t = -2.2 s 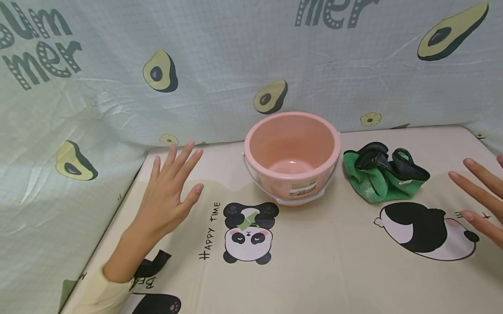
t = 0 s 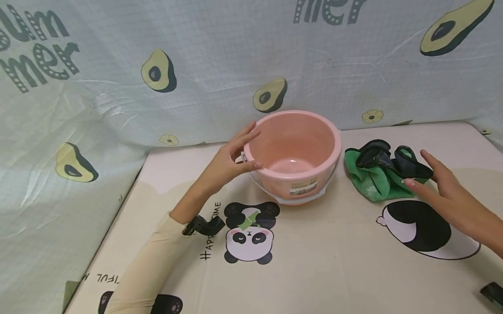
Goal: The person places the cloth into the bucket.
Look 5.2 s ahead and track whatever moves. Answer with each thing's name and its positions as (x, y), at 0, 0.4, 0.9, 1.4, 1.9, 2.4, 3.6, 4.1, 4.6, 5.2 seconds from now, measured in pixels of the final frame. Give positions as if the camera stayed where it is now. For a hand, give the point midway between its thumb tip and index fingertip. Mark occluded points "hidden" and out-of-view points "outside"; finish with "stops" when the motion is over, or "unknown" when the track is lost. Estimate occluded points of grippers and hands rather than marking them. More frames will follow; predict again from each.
green and black cloth: (385, 171) (378, 170) (370, 166) (367, 168) (363, 166) (361, 165) (382, 154) (389, 144) (395, 139) (396, 128)
right hand: (411, 165) (392, 159) (359, 157) (358, 147) (344, 157) (342, 165) (370, 153) (378, 143) (381, 136) (380, 125)

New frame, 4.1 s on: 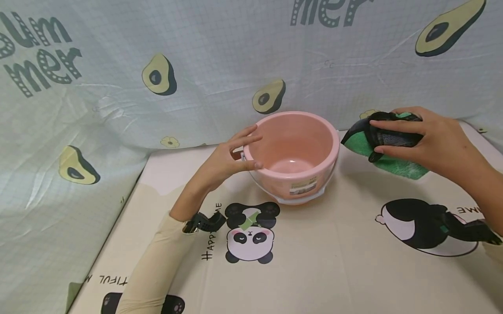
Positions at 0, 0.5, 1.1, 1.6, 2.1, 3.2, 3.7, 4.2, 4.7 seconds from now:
green and black cloth: (386, 143) (391, 137) (391, 127) (385, 121) (375, 119) (349, 112) (333, 112) (314, 113) (303, 119)
right hand: (375, 142) (377, 136) (376, 125) (374, 119) (365, 119) (338, 113) (319, 113) (297, 117) (281, 123)

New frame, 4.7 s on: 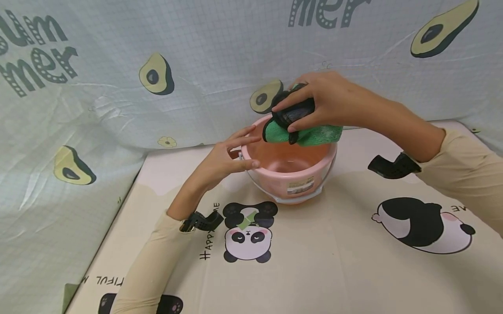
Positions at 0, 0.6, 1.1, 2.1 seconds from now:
green and black cloth: (301, 120) (300, 132) (305, 140) (295, 158)
right hand: (279, 123) (278, 134) (282, 143) (286, 131)

